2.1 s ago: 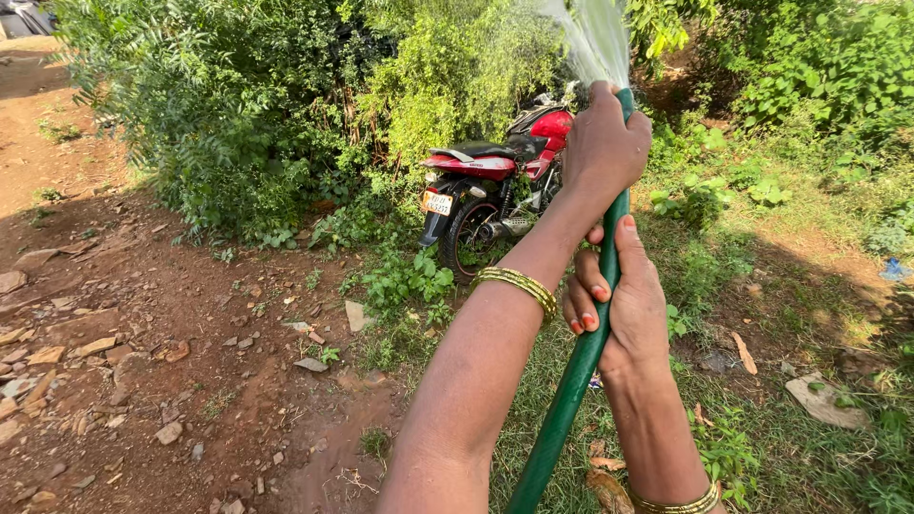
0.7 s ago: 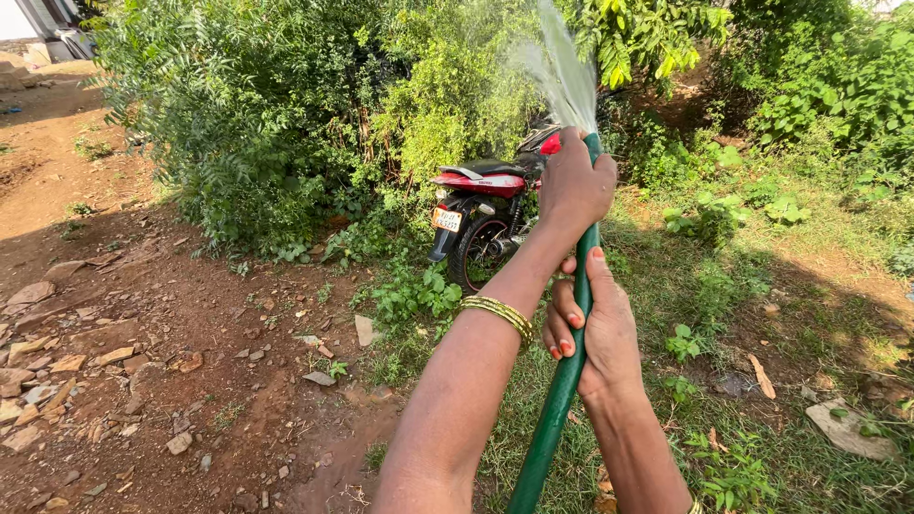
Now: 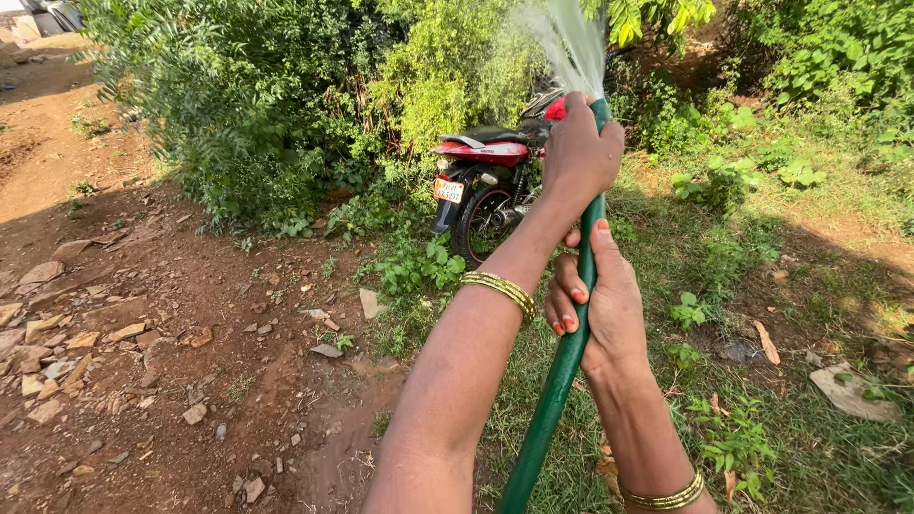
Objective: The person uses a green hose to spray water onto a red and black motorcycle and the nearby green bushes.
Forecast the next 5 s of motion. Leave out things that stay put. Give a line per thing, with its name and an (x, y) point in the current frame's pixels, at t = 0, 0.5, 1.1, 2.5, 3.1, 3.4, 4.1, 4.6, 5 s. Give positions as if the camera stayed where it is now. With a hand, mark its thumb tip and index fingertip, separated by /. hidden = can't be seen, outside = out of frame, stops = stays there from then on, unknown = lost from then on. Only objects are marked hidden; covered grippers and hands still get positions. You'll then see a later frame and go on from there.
green garden hose: (574, 337) (585, 344) (584, 348) (584, 353) (581, 355) (582, 355) (573, 353) (564, 353) (566, 347)
left hand: (612, 125)/(581, 103) (625, 125)/(594, 100) (621, 132)/(591, 110) (619, 152)/(590, 129) (611, 156)/(586, 134) (611, 157)/(584, 135) (601, 156)/(578, 141) (589, 157)/(567, 142) (585, 157)/(563, 144)
right hand: (605, 223)/(570, 244) (618, 228)/(580, 250) (615, 233)/(578, 255) (609, 246)/(576, 268) (605, 249)/(572, 269) (604, 249)/(570, 269) (592, 247)/(558, 269) (582, 247)/(548, 268) (578, 249)/(544, 271)

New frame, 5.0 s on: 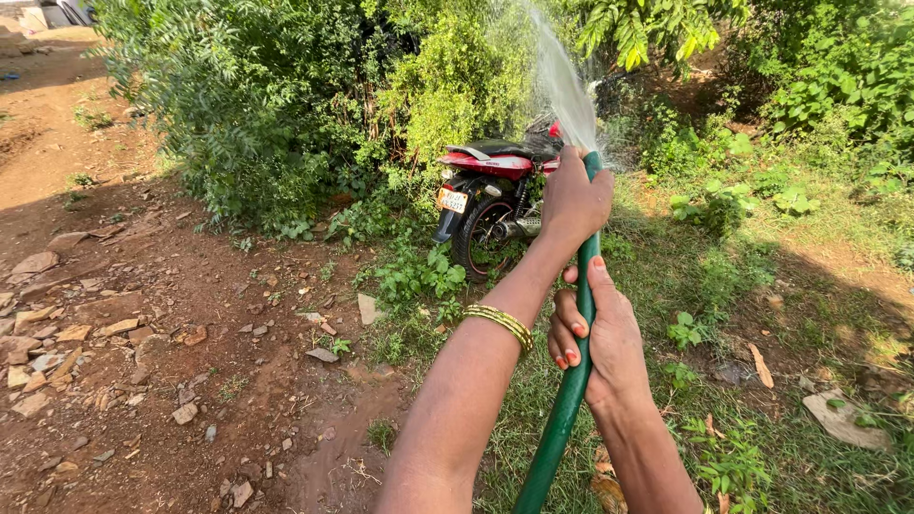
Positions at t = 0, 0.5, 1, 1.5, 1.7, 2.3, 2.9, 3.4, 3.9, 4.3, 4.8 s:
green garden hose: (581, 357) (581, 352) (584, 358) (580, 348) (589, 338) (597, 345) (589, 353) (589, 354) (583, 346) (588, 348) (596, 338)
left hand: (605, 174)/(583, 160) (606, 177)/(583, 160) (611, 180)/(585, 163) (606, 180)/(581, 164) (622, 170)/(597, 151) (625, 171)/(599, 153) (614, 186)/(594, 172) (617, 185)/(593, 170) (608, 183)/(584, 168) (616, 168)/(595, 153) (626, 163)/(605, 147)
right hand: (600, 261)/(566, 281) (599, 261)/(567, 278) (606, 265)/(570, 282) (602, 267)/(568, 284) (618, 258)/(582, 275) (626, 258)/(589, 273) (618, 267)/(581, 283) (618, 270)/(582, 286) (610, 269)/(578, 285) (620, 268)/(582, 283) (624, 265)/(588, 281)

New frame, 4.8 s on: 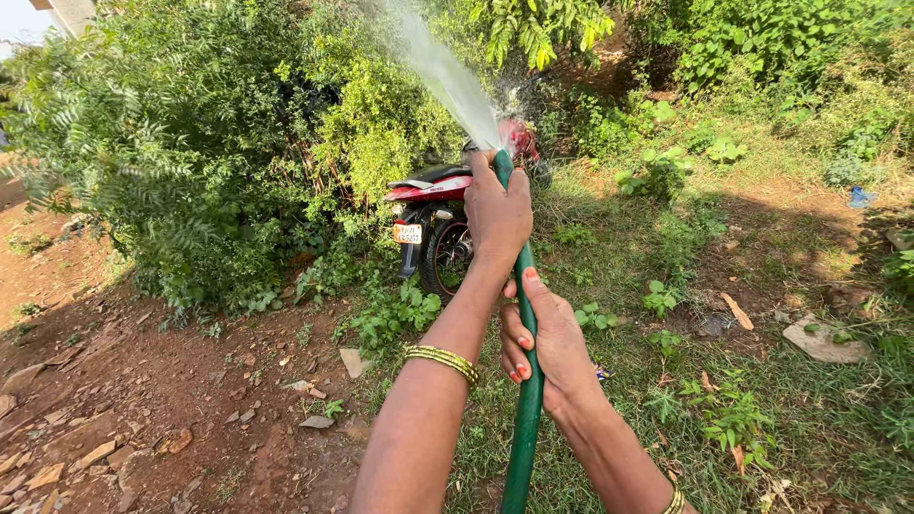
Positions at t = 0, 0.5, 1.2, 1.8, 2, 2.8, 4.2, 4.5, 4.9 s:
green garden hose: (531, 346) (530, 349) (513, 364) (510, 362) (508, 362) (503, 359) (501, 357) (500, 363) (488, 350)
left hand: (519, 170)/(497, 159) (525, 176)/(504, 161) (508, 186)/(492, 172) (503, 190)/(489, 174) (502, 191)/(485, 171) (494, 185)/(478, 171) (491, 195)/(473, 181) (488, 197)/(470, 184) (476, 165)/(458, 155)
right hand: (532, 271)/(504, 296) (532, 277)/(505, 301) (508, 286)/(481, 310) (505, 288)/(478, 312) (503, 289)/(476, 311) (494, 288)/(467, 312) (497, 294)/(469, 322) (493, 297)/(467, 326) (477, 266)/(451, 292)

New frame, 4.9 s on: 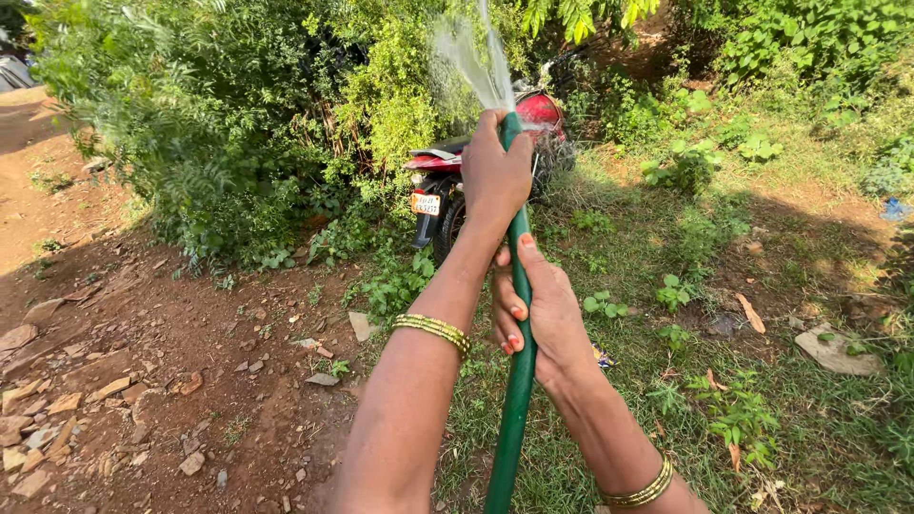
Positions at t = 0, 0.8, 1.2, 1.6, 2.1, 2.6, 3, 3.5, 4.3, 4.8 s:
green garden hose: (526, 327) (539, 281) (550, 268) (603, 260) (627, 293) (630, 290) (644, 283) (696, 258) (689, 239) (708, 243)
left hand: (528, 136)/(509, 124) (515, 80)/(495, 72) (544, 46)/(533, 40) (608, 28)/(583, 13) (621, 62)/(593, 39) (614, 57)/(582, 35) (627, 65)/(592, 41) (695, 34)/(659, 11) (684, 18)/outside (688, 24)/outside
right hand: (529, 239)/(498, 264) (529, 172)/(502, 194) (557, 193)/(515, 195) (623, 188)/(573, 190) (650, 234)/(595, 233) (655, 229)/(601, 231) (669, 226)/(615, 228) (738, 196)/(676, 198) (729, 169)/(666, 174) (760, 174)/(694, 179)

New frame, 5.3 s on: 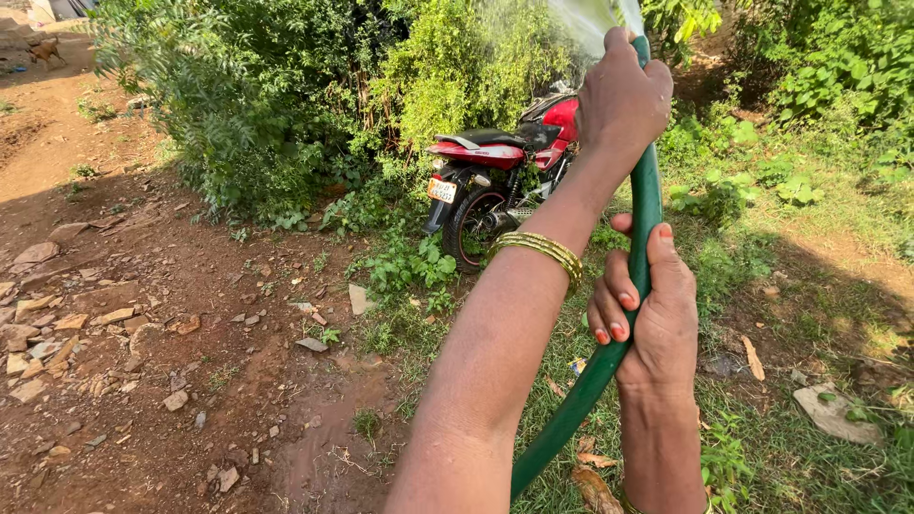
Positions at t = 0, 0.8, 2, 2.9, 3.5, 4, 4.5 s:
green garden hose: (638, 288) (618, 308) (528, 287) (468, 270) (441, 266) (434, 255) (444, 242)
left hand: (651, 64)/(620, 31) (628, 89)/(600, 63) (531, 99)/(515, 89) (504, 73)/(494, 50) (481, 66)/(474, 50) (467, 69)/(466, 49) (478, 79)/(474, 64)
right hand: (671, 228)/(614, 224) (650, 249)/(591, 243) (526, 223)/(487, 223) (448, 211)/(421, 213) (430, 216)/(406, 218) (425, 213)/(402, 212) (436, 217)/(411, 216)

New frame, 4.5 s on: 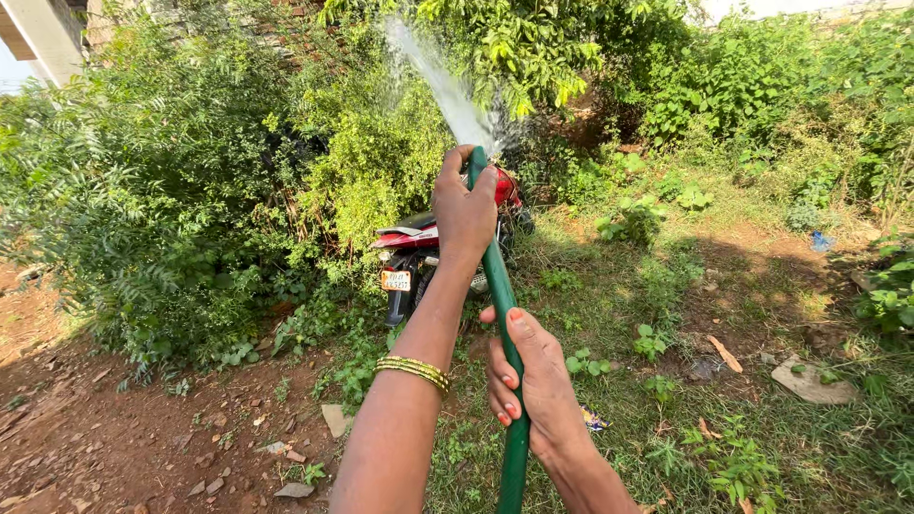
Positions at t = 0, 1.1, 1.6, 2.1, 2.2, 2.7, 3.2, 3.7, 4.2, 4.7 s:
green garden hose: (511, 337) (511, 348) (513, 354) (521, 366) (521, 369) (522, 372) (525, 371) (523, 365) (535, 382) (535, 377)
left hand: (490, 170)/(479, 157) (488, 174)/(477, 159) (486, 174)/(475, 162) (491, 177)/(477, 167) (492, 179)/(476, 165) (493, 186)/(477, 173) (497, 185)/(485, 174) (500, 189)/(489, 179) (493, 190)/(479, 177) (502, 199)/(486, 185)
right hand: (514, 315)/(480, 320) (511, 319)/(479, 325) (512, 321)/(479, 329) (518, 325)/(486, 332) (519, 327)/(485, 335) (519, 330)/(485, 338) (524, 334)/(492, 342) (523, 335)/(491, 342) (528, 337)/(496, 350) (532, 342)/(500, 356)

